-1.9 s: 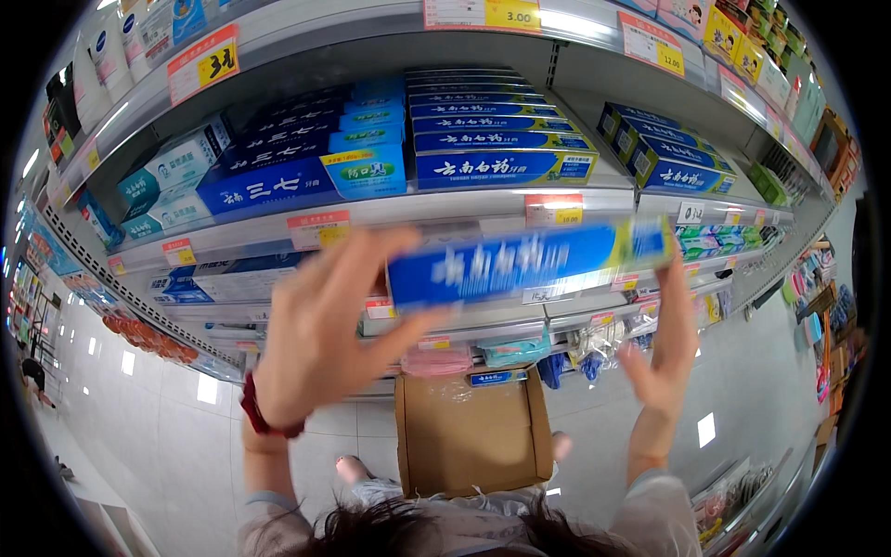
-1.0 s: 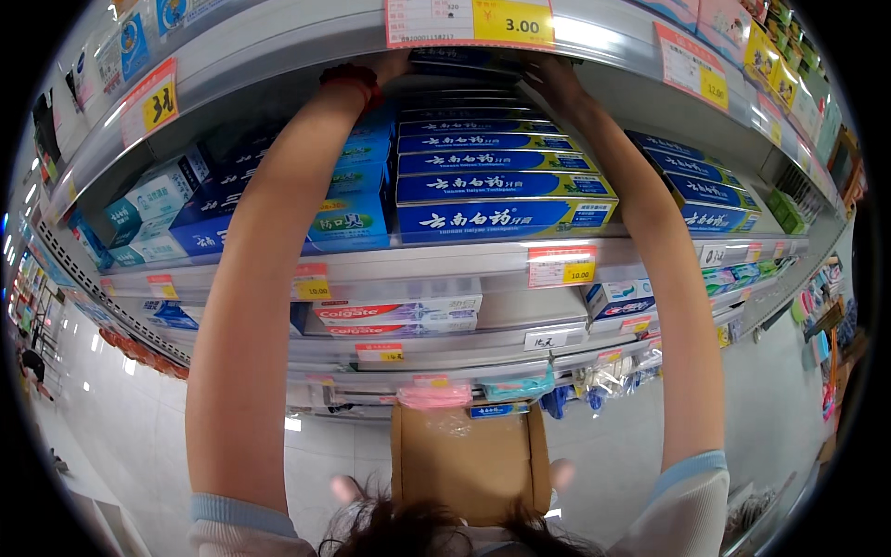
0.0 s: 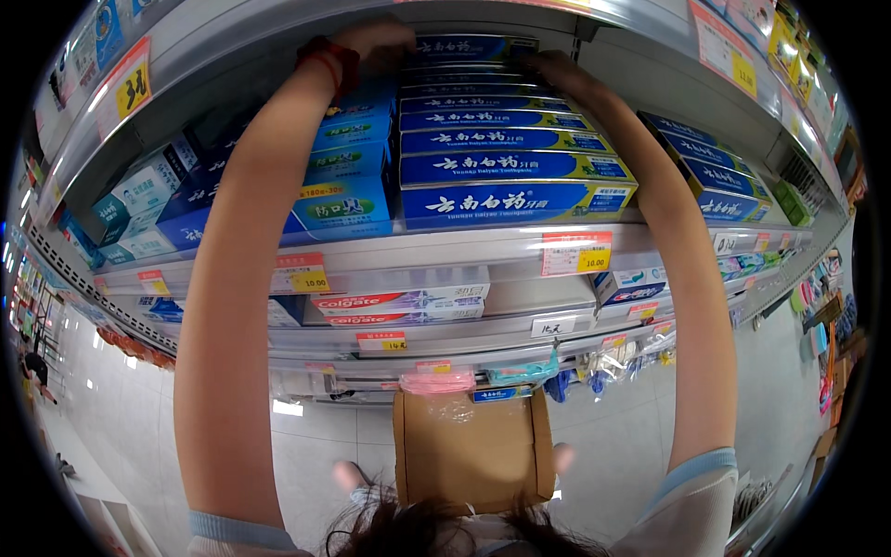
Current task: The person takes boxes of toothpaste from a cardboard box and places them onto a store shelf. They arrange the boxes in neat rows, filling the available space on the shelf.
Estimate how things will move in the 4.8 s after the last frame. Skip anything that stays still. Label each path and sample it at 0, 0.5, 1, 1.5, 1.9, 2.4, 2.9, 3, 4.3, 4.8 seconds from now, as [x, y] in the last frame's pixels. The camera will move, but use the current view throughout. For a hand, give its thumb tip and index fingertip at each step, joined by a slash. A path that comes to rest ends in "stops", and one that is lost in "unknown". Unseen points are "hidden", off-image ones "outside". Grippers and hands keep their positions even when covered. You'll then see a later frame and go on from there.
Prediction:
blue toothpaste box: [473, 49] [479, 79] [498, 112] [512, 132] stops
blue toothpaste box: [501, 394] [501, 394] [501, 394] [501, 394] [501, 394] [501, 394] [494, 456] [482, 456] [498, 59] [495, 82]
left hand: [416, 43]/[409, 42] [412, 82]/[399, 48] [412, 131]/[391, 72] [379, 190]/[399, 118] [458, 454]/[463, 440] [478, 405]/[480, 391] [479, 468]/[473, 452] [466, 469]/[460, 452] [442, 61]/[416, 23] [445, 62]/[421, 60]
right hand: [510, 58]/[513, 71] [544, 68]/[568, 96] [582, 133]/[599, 137] [657, 193]/[650, 170] [548, 441]/[549, 426] [526, 491]/[531, 487] [505, 449]/[515, 439] [504, 446]/[509, 440] [597, 86]/[599, 57] [591, 93]/[588, 90]

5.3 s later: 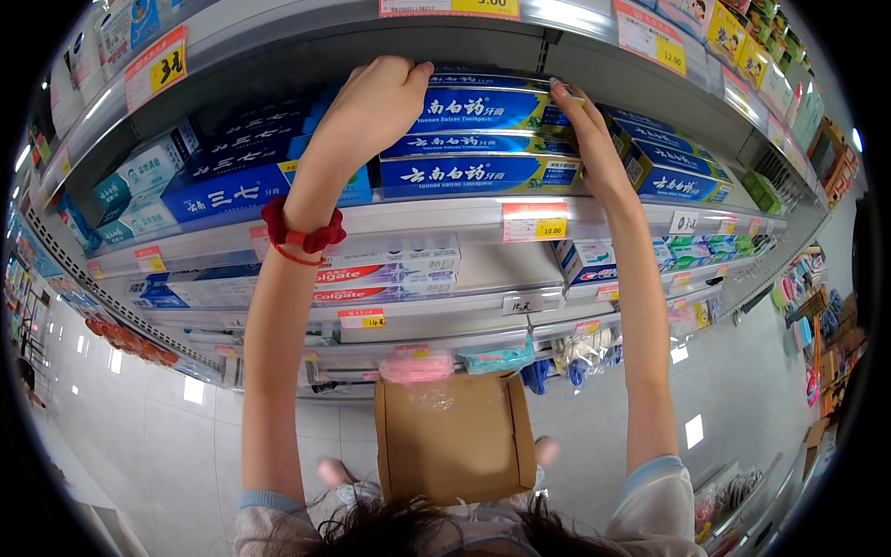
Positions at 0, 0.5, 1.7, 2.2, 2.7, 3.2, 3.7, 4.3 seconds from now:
open cardboard box: [454, 434] [454, 434] [454, 434] [454, 438] [461, 442] [462, 458] [458, 510] outside
left hand: [430, 68]/[416, 77] [432, 71]/[420, 77] [312, 424]/[323, 421] [400, 490]/[389, 476] [401, 505]/[392, 503] [380, 510]/[381, 508] outside/[353, 550] outside

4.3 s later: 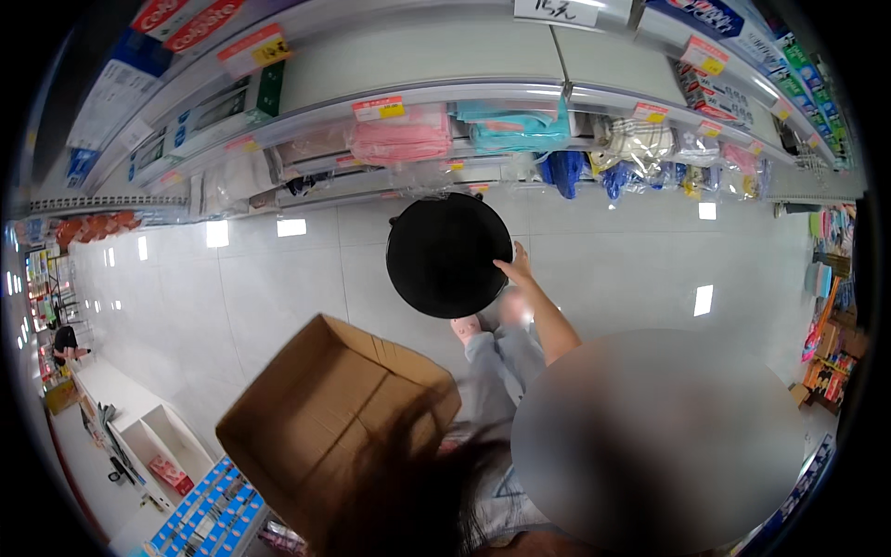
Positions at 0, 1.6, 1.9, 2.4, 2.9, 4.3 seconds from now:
open cardboard box: [338, 425] [550, 312] [634, 296] [651, 298] [654, 334] [663, 266]
black round stool: [448, 255] [725, 327] [739, 306] [742, 291] [737, 276] [747, 267]
left hand: [324, 513]/[322, 514] [507, 366]/[509, 369] [623, 316]/[619, 323] [660, 353]/[656, 359] [679, 367]/[676, 372] [696, 322]/[693, 326]
right hand: [493, 263]/[516, 246] [730, 314]/[732, 316] [741, 297]/[745, 297] [743, 291]/[741, 288] [743, 278]/[738, 274] [751, 271]/[755, 259]

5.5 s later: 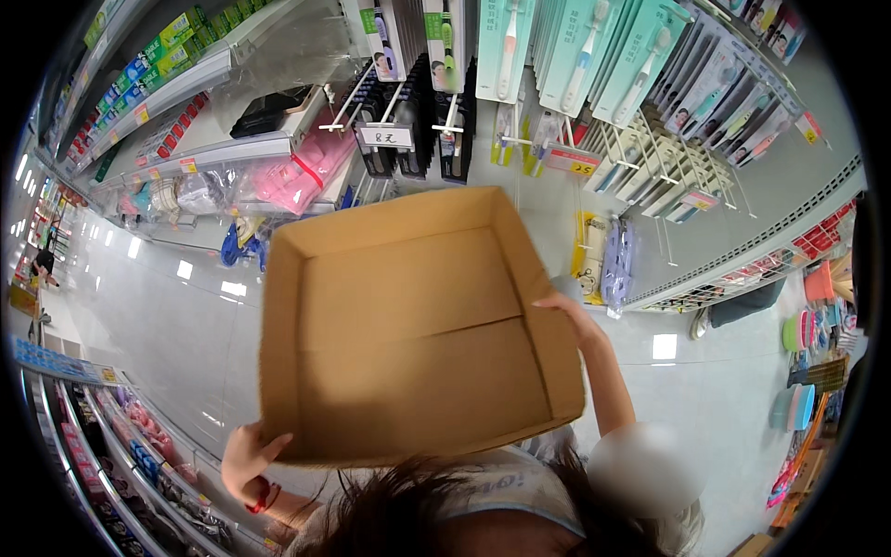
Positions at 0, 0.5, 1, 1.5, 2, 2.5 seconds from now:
open cardboard box: [415, 327] [486, 301] [492, 302] [489, 295] stops
small black device: [259, 124] [259, 124] [259, 124] [259, 121] [241, 117] [553, 220]
left hand: [286, 442]/[271, 441] [287, 223]/[290, 210] [282, 119]/[288, 96] [247, 141]/[261, 110] [240, 140]/[246, 101] [484, 278]/[574, 97]
right hand: [542, 300]/[532, 304] [611, 323]/[610, 325] [616, 334]/[613, 334] [614, 311]/[614, 294] [630, 321]/[649, 283] [600, 349]/[677, 127]

